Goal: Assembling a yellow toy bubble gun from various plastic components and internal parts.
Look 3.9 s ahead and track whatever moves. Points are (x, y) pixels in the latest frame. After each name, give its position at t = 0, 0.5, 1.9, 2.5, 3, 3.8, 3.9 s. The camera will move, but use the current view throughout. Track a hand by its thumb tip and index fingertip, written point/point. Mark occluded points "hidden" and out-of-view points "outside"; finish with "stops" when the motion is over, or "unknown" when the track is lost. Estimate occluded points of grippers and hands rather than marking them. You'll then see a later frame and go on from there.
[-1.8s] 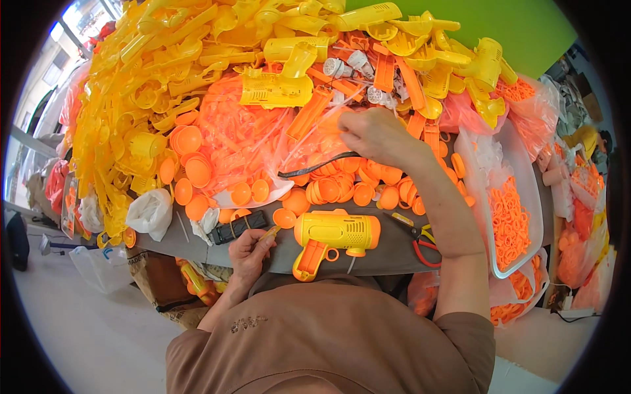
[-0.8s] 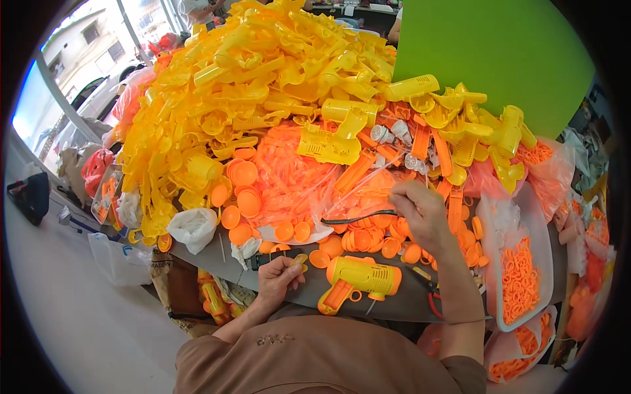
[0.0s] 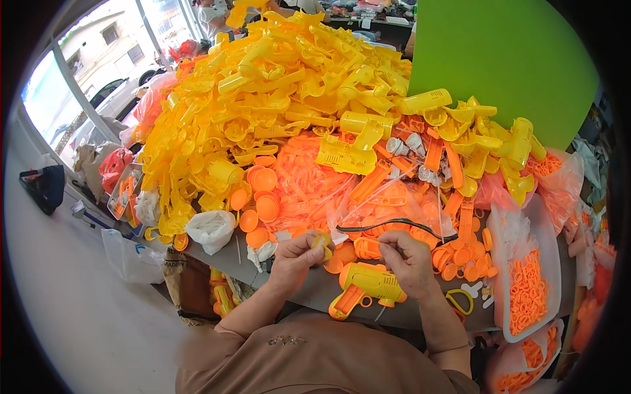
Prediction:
yellow Bubble logo sticker: (321, 243) (339, 266) hidden hidden hidden (354, 271) (355, 270)
orange oval trim piece: (375, 240) (352, 258) (374, 284) (365, 281) (363, 281) hidden hidden
left hand: (322, 249)/(327, 252) (341, 275)/(343, 274) (336, 302)/(333, 296) (341, 306)/(338, 301) (342, 308)/(338, 302) (352, 278)/(355, 284) (352, 278)/(356, 282)
right hand: (383, 248)/(380, 244) (368, 261)/(367, 253) (379, 293)/(382, 278) (372, 290)/(371, 277) (372, 291)/(372, 277) (358, 285)/(366, 273) (359, 282)/(366, 271)

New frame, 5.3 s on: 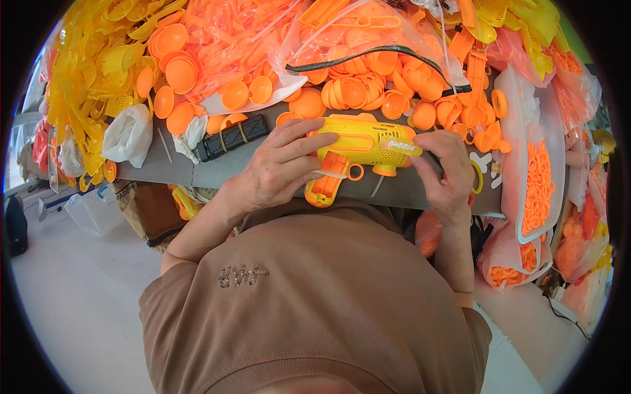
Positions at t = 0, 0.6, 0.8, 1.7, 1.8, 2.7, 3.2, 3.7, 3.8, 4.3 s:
yellow and orange toy bubble gun: (359, 144) (360, 143) (360, 143) (355, 142) (355, 141) (358, 146) (374, 148) (361, 145) (367, 144) (366, 145)
yellow Bubble logo sticker: (401, 147) (388, 142) (363, 144) (353, 146) (353, 145) (351, 146) hidden hidden hidden hidden
yellow Bubble logo sticker: (329, 174) (328, 178) (328, 178) (329, 180) (329, 179) (332, 180) (324, 174) (319, 167) (352, 179) (354, 170)
left hand: (318, 175)/(316, 164) (313, 178)/(312, 168) (313, 178)/(312, 169) (311, 178)/(305, 169) (309, 177)/(308, 169) (315, 177)/(305, 174) (312, 179)/(310, 171) (309, 169)/(302, 159) (335, 179)/(325, 166) (341, 174)/(336, 158)
right hand: (416, 157)/(421, 141) (398, 151)/(402, 133) (381, 154)/(383, 133) (368, 158)/(368, 138) (369, 159)/(371, 138) (388, 166)/(411, 129) (358, 166)/(372, 119) (365, 94)/(371, 72) (388, 43)/(392, 24) (429, 36)/(423, 23)

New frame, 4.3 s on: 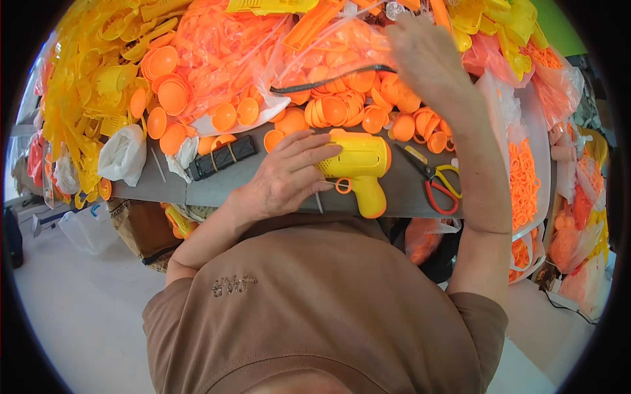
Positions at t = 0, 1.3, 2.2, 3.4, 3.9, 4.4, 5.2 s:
yellow Bubble logo sticker: (337, 184) hidden (393, 146) (361, 159) (362, 161) hidden hidden
left hand: (326, 188)/(320, 174) (329, 192)/(320, 182) (331, 180)/(333, 157) (321, 188)/(345, 165) (322, 186)/(352, 164) (323, 192)/(348, 167) (340, 200)/(345, 132)
right hand: (404, 51)/(398, 39) (371, 167)/(366, 146) (402, 159)/(411, 138) (369, 167)/(375, 139) (376, 165)/(377, 144) (374, 163)/(375, 141) (376, 179)/(381, 131)

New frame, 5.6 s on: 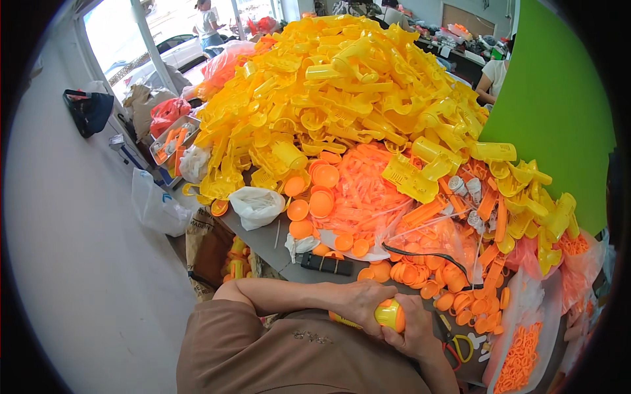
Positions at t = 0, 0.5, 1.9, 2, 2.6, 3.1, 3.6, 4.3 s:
yellow and orange toy bubble gun: (383, 315) (365, 310) hidden hidden hidden hidden hidden hidden
yellow gun shell half: (414, 178) (414, 178) (414, 178) (414, 178) (414, 178) (414, 178) (409, 175) (394, 306)
left hand: (378, 335)/(393, 301) (350, 331)/(362, 300) (268, 270)/(275, 267) (265, 277)/(273, 274) (275, 275)/(276, 270) (275, 294)/(266, 289) (345, 287)/(348, 280) (392, 298)/(396, 288)
right hand: (379, 329)/(397, 296) (368, 326)/(380, 289) (378, 317)/(384, 299) (381, 317)/(387, 298) (395, 329)/(400, 313) (442, 303)/(447, 288) (422, 172)/(421, 165) (393, 334)/(398, 329)

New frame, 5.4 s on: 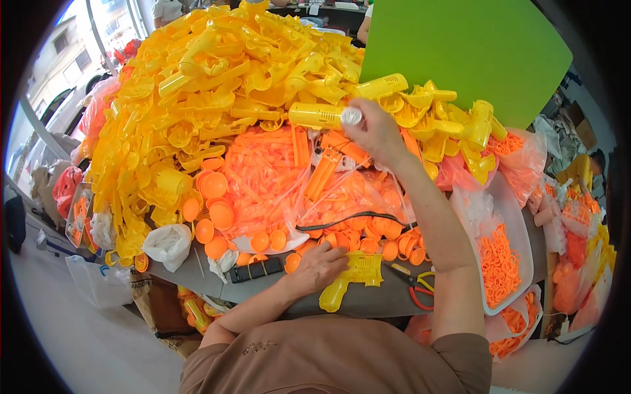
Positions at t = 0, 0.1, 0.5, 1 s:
white motor assembly with wired orange battery holder: (351, 117) (353, 105) (341, 105) (314, 123)
left hand: (341, 269)/(346, 263) (342, 266)/(345, 259) (288, 129)/(281, 105) (314, 132)/(315, 112)
right hand: (346, 128)/(350, 107) (349, 114)/(354, 93) (354, 110)/(346, 82) (354, 110)/(335, 104)

